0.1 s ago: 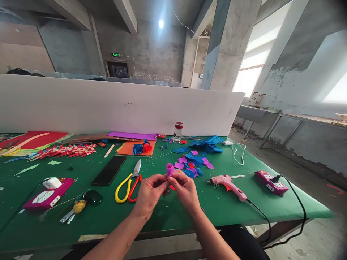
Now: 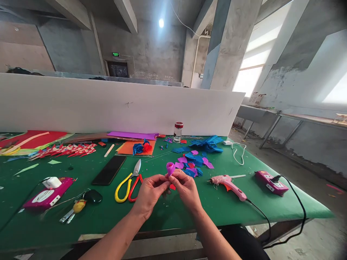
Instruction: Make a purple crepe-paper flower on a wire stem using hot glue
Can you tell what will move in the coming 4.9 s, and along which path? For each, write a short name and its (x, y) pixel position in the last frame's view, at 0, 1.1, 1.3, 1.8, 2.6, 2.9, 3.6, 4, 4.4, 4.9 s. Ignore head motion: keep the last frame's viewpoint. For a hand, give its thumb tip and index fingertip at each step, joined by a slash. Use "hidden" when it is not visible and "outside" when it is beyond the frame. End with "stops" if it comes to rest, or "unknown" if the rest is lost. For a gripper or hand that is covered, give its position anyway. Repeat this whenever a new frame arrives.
right hand: (170, 177)/(167, 180) (169, 177)/(167, 179) (169, 179)/(169, 182) (169, 179)/(169, 182) (169, 178)/(169, 179) (168, 180)/(169, 181) (169, 180)/(168, 180) (176, 171)/(169, 176) (173, 176)/(168, 182) (173, 180)/(173, 187)

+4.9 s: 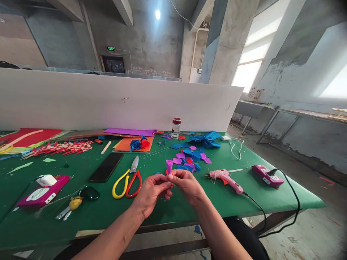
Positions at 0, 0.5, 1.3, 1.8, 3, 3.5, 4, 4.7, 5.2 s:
purple crepe-paper flower on wire stem: (169, 167) (155, 161) (153, 161) (152, 161) (123, 143) (107, 147) (143, 160) (149, 167) (150, 168)
left hand: (175, 181)/(173, 182) (163, 172)/(162, 172) (160, 169)/(160, 168) (159, 168)/(159, 170) (131, 151)/(129, 150) (121, 157)/(117, 156) (148, 170)/(147, 169) (152, 177)/(152, 177) (152, 177)/(153, 178)
right hand: (169, 176)/(169, 182) (168, 170)/(165, 177) (159, 180)/(158, 186) (158, 180)/(156, 185) (151, 209)/(153, 217) outside (208, 247)/(205, 257) (175, 164)/(171, 162) (175, 151)/(176, 149)

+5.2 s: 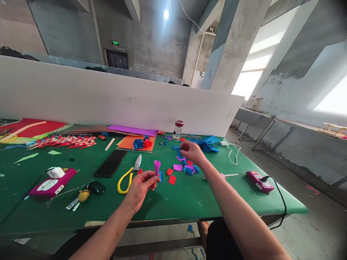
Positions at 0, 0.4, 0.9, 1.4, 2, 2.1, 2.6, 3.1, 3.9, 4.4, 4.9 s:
purple crepe-paper flower on wire stem: (157, 168) (157, 169) (158, 169) (158, 170) (159, 172) (158, 172) (160, 180) (162, 183) (157, 174) (149, 168) (163, 176)
blue crepe-paper petal: (179, 153) (164, 169) (163, 171) (161, 174) (166, 171) (165, 172) (164, 176) (164, 176) (172, 171) (189, 177) (188, 180)
left hand: (159, 176)/(159, 176) (160, 177)/(159, 177) (161, 179)/(159, 179) (160, 179)/(160, 179) (161, 181)/(160, 180) (161, 181)/(161, 181) (160, 182)/(162, 182) (162, 184)/(166, 186) (162, 180)/(164, 184) (156, 177)/(156, 180) (165, 183)/(166, 185)
right hand: (179, 153)/(180, 151) (162, 172)/(163, 172) (164, 174)/(165, 175) (161, 180)/(160, 181) (163, 180)/(163, 181) (162, 180)/(162, 183) (164, 184)/(161, 183) (167, 184)/(163, 186) (173, 176)/(172, 180) (195, 178)/(192, 182) (165, 185)/(163, 181)

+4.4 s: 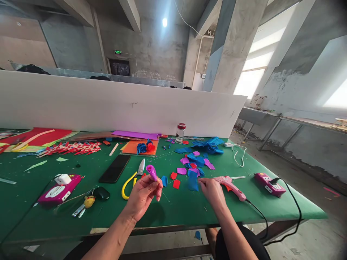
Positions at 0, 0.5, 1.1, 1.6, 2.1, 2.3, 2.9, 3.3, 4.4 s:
purple crepe-paper flower on wire stem: (152, 173) (166, 180) (164, 179) (162, 174) stops
left hand: (159, 181)/(159, 185) (169, 188)/(170, 190) (167, 185)/(166, 187) (164, 182)/(163, 185) (165, 184)/(163, 187) stops
right hand: (200, 182)/(197, 185) (168, 190)/(167, 185) (177, 183)/(179, 173) (180, 168)/(182, 166) (185, 169)/(185, 169) (193, 164)/(190, 165) (181, 171)/(182, 167) (182, 170)/(183, 167) (189, 159)/(189, 161)

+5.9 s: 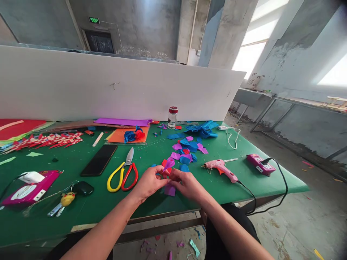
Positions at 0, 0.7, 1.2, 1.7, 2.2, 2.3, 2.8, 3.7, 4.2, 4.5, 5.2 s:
purple crepe-paper flower on wire stem: (168, 165) (168, 164) (165, 160) (165, 160) (152, 148) (153, 148) (155, 150) (163, 159) (162, 163) (162, 163) (159, 160)
purple crepe-paper petal: (170, 190) (171, 185) (170, 181) (169, 180) (168, 159) (172, 156) (173, 153) (168, 155) (165, 159) stops
left hand: (172, 181)/(170, 176) (172, 178)/(171, 178) (170, 177)/(168, 178) (169, 176)/(167, 178) (156, 160)/(157, 159) (151, 157)/(156, 157) (157, 160)/(159, 160) (164, 166)/(166, 168) (161, 168)/(164, 171) (160, 169)/(164, 169) (162, 168)/(164, 168)
right hand: (172, 183)/(171, 183) (171, 181)/(171, 181) (226, 171)/(230, 171) (221, 169)/(223, 166) (168, 161)/(167, 165) (171, 158)/(170, 162) (174, 155)/(171, 159) (169, 160)/(163, 162) (167, 163)/(161, 166) (171, 164)/(163, 173) (169, 166)/(163, 170)

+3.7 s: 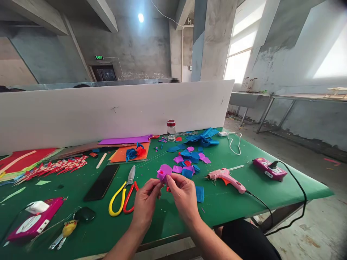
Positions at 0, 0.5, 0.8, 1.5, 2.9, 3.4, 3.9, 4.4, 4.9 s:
purple crepe-paper petal: (166, 170) (163, 175) stops
left hand: (163, 183)/(166, 185) (160, 185)/(164, 188) (159, 187)/(164, 186) (161, 185)/(164, 185) (158, 188)/(163, 183) (161, 187)/(164, 185) (160, 186)/(165, 185) (158, 186)/(164, 185) (157, 186)/(163, 185)
right hand: (167, 176)/(162, 178) (164, 179)/(159, 183) (168, 180)/(162, 190) (166, 182)/(162, 187) (161, 189)/(161, 186) (164, 185)/(163, 186) (163, 183)/(163, 182) stops

